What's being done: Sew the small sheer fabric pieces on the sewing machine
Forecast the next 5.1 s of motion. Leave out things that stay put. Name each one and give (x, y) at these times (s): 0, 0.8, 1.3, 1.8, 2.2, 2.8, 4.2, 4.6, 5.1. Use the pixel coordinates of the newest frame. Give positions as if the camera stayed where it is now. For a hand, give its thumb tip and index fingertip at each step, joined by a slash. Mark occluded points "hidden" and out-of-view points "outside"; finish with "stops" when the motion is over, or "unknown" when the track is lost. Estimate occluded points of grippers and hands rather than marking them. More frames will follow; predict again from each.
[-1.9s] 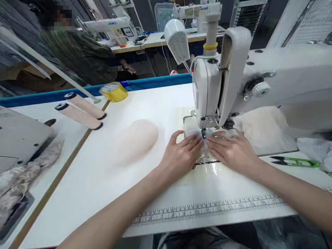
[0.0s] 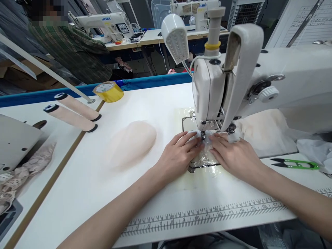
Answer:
sheer pale pink fabric piece: (205, 145) (205, 144) (205, 146) (205, 146) (205, 146) (204, 146) (203, 163) (198, 177) (174, 191)
left hand: (193, 150)/(206, 146) (196, 154)/(208, 146) (195, 152)/(204, 142) (196, 153)/(205, 145) (196, 153)/(205, 144) (199, 153)/(204, 143) (201, 164)/(201, 170) (193, 183)/(193, 182) (169, 183)/(177, 156)
right hand: (213, 148)/(211, 140) (212, 147)/(209, 138) (213, 151)/(209, 148) (218, 148)/(213, 154) (218, 148)/(212, 153) (211, 154)/(209, 150) (216, 173)/(205, 156) (206, 164)/(200, 166) (182, 179)/(173, 172)

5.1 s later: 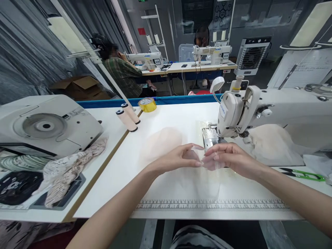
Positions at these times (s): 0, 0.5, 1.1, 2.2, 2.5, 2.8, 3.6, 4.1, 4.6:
sheer pale pink fabric piece: (204, 169) (161, 142) (165, 143) hidden hidden hidden hidden hidden hidden
sheer pale pink fabric piece: hidden hidden hidden hidden (264, 136) (277, 143) (325, 220) (266, 161) (263, 162)
left hand: (201, 165)/(203, 150) (150, 125)/(156, 129) (153, 134)/(155, 127) (278, 168)/(274, 152) (280, 166)/(276, 152) (277, 157)/(274, 140) (318, 231)/(295, 201) (269, 172)/(263, 174) (274, 167)/(270, 171)
right hand: (213, 158)/(205, 155) (181, 141)/(171, 130) (182, 139)/(173, 133) (287, 138)/(278, 130) (276, 131)/(267, 129) (283, 153)/(282, 158) (296, 204)/(328, 216) (275, 159)/(276, 162) unknown

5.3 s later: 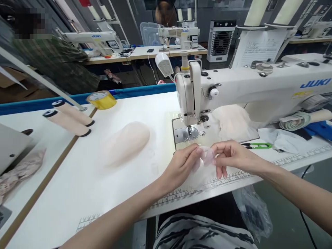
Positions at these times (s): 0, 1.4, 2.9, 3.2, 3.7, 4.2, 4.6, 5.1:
sheer pale pink fabric piece: (202, 166) (193, 158) (192, 155) (192, 154) (192, 146) (193, 143) stops
left hand: (202, 147)/(198, 163) (193, 150)/(188, 150) (190, 151)/(194, 149) (190, 152)/(190, 154) (190, 150)/(193, 146) (193, 149)/(193, 140) stops
right hand: (212, 165)/(207, 161) (197, 149)/(198, 154) (203, 159)/(194, 162) (195, 148)/(195, 153) (194, 139)/(195, 142) (200, 140)/(195, 135) stops

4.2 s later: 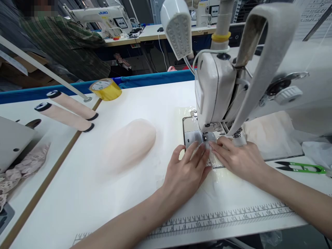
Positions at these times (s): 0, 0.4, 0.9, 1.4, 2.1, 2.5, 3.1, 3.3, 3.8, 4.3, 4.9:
sheer pale pink fabric piece: (210, 154) (210, 153) (210, 152) (212, 159) (212, 154) (211, 157) (207, 155) (208, 154) (207, 150) (208, 151) (207, 147)
left hand: (210, 164)/(210, 150) (210, 161)/(210, 148) (209, 160)/(210, 147) (210, 173)/(207, 161) (199, 155)/(208, 153) (208, 157)/(201, 170) (206, 176)/(214, 166) (206, 173)/(213, 163) (204, 159)/(210, 149) (207, 165)/(211, 154) (209, 164)/(207, 150)
right hand: (218, 149)/(212, 142) (219, 147)/(212, 140) (218, 146)/(211, 139) (223, 166)/(219, 161) (224, 153)/(214, 152) (221, 155)/(213, 154) (222, 164)/(217, 169) (221, 162)/(216, 166) (217, 149)/(213, 152) (218, 153)/(213, 154) (219, 150)/(211, 151)

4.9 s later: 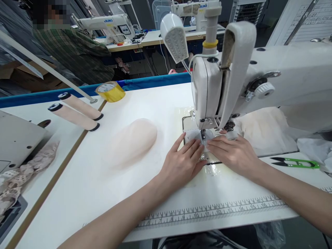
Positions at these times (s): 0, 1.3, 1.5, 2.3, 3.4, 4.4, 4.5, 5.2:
left hand: (206, 160)/(205, 147) (200, 151)/(198, 148) (198, 149)/(203, 145) (210, 163)/(208, 145) (200, 160)/(203, 159) (202, 163)/(205, 152) (202, 161)/(205, 151) (201, 160)/(206, 150)
right hand: (215, 146)/(209, 148) (221, 145)/(209, 148) (217, 150)/(208, 154) (215, 147)/(210, 141) (213, 168)/(210, 156) (216, 159)/(211, 163) (216, 158)/(210, 162) (215, 157)/(207, 156)

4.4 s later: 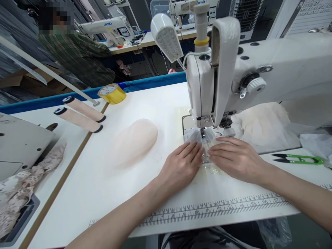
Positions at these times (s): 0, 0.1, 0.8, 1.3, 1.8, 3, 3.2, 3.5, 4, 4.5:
sheer pale pink fabric piece: (205, 147) (205, 147) (204, 145) (203, 143) (203, 144) (202, 151) (206, 151) (210, 155) (205, 163) (204, 163)
left hand: (202, 161)/(205, 150) (202, 160)/(205, 149) (200, 158)/(206, 148) (203, 154)/(204, 143) (204, 154)/(203, 142) (196, 154)/(195, 146) (199, 153)/(198, 154) (204, 157)/(205, 158) (202, 161)/(202, 159) (199, 160)/(200, 165)
right hand: (215, 157)/(211, 161) (215, 156)/(210, 160) (215, 155)/(207, 154) (212, 148)/(206, 147) (209, 148)/(205, 141) (217, 163)/(211, 173) (216, 153)/(209, 146) (214, 151)/(210, 152) (210, 156)/(208, 156) (213, 161)/(208, 157)

